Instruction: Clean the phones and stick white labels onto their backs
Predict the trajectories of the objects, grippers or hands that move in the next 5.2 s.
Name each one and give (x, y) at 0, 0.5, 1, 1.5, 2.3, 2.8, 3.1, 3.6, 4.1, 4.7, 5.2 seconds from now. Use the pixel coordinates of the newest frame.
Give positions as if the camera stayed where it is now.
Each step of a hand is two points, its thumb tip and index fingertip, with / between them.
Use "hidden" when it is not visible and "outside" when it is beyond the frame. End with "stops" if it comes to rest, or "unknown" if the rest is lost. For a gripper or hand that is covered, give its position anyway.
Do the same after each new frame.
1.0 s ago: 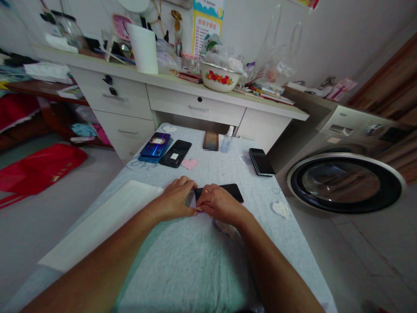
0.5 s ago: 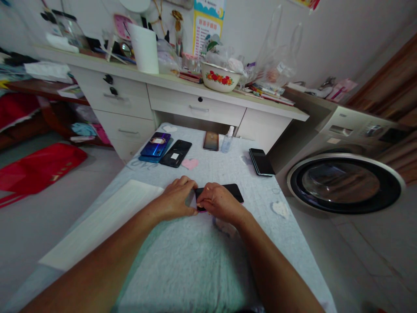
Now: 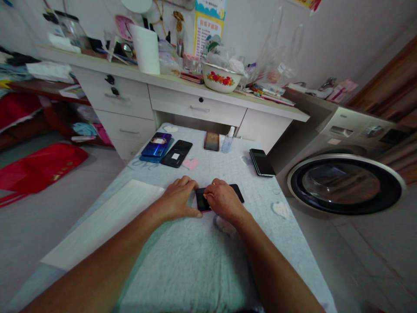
small white wipe: (205, 196) (206, 195) (213, 192) (209, 190) (235, 186) (228, 187) (215, 188) hidden hidden hidden (208, 196)
right hand: (207, 194)/(205, 197) (207, 194)/(205, 196) (214, 190)/(213, 192) (212, 189)/(209, 191) (237, 183)/(234, 186) (230, 184)/(227, 188) (216, 187)/(214, 189) (227, 183)/(224, 186) (237, 183)/(235, 184) (227, 187)/(225, 189) (210, 196)/(208, 197)

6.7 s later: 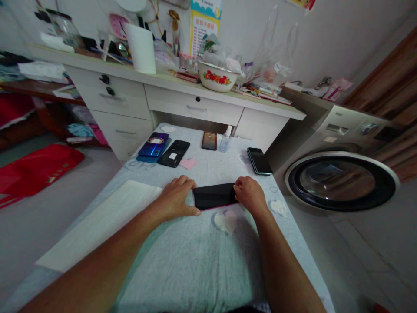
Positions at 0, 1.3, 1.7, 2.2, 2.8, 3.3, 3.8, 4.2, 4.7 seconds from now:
small white wipe: (235, 187) (208, 196) (221, 191) (234, 189) (234, 191) (226, 191) (218, 193) (213, 194) (214, 194)
right hand: (237, 186)/(236, 187) (209, 196)/(208, 197) (224, 190)/(222, 192) (236, 188)/(235, 190) (238, 189)/(235, 191) (228, 191)/(225, 193) (221, 193)/(219, 196) (215, 194)/(213, 195) (217, 194)/(214, 195)

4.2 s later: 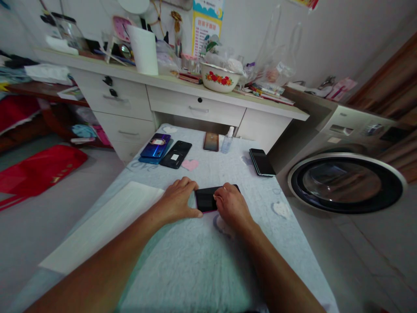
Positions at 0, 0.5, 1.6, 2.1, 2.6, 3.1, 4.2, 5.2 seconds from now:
small white wipe: (215, 197) (216, 196) (221, 193) (222, 193) (225, 192) (227, 191) (228, 189) (219, 191)
right hand: (217, 196)/(215, 197) (219, 196)/(216, 197) (222, 193)/(220, 195) (223, 192)/(221, 194) (227, 190)/(225, 192) (229, 190)/(226, 192) (231, 189)/(228, 190) (221, 190)/(219, 191)

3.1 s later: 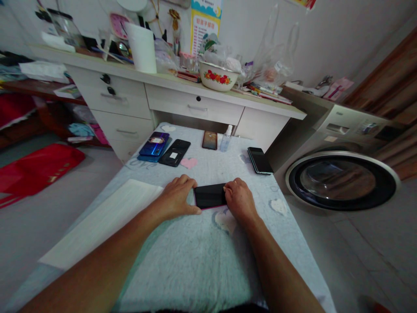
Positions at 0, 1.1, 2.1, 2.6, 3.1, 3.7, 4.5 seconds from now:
right hand: (227, 187)/(224, 189) (229, 186)/(226, 188) (219, 187)/(217, 189) (229, 185)/(227, 186) (223, 187)/(220, 189) (223, 185)/(220, 187) (234, 182)/(231, 184)

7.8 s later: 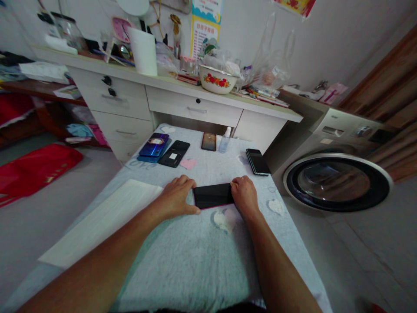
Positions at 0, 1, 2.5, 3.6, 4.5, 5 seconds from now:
small white wipe: hidden (233, 184) (223, 189) (234, 186) (223, 189) (232, 187)
right hand: (235, 183)/(232, 184) (235, 183)/(233, 185) (226, 188)/(223, 190) (236, 185)/(234, 187) (226, 188)/(224, 190) (234, 186)/(233, 188)

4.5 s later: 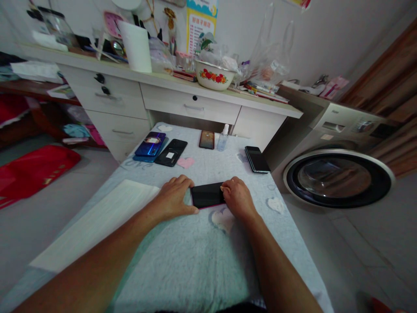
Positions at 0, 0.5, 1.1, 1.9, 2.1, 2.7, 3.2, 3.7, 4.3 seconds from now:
small white wipe: (222, 188) (231, 186) (233, 185) (226, 189) (225, 189) (229, 188) (234, 186) (233, 187) (218, 194)
right hand: (224, 187)/(222, 189) (233, 185)/(231, 187) (235, 185)/(233, 187) (228, 188)/(226, 190) (227, 188)/(224, 190) (231, 187)/(229, 189) (236, 185)/(234, 187) (235, 187)/(233, 189) (221, 194)/(218, 195)

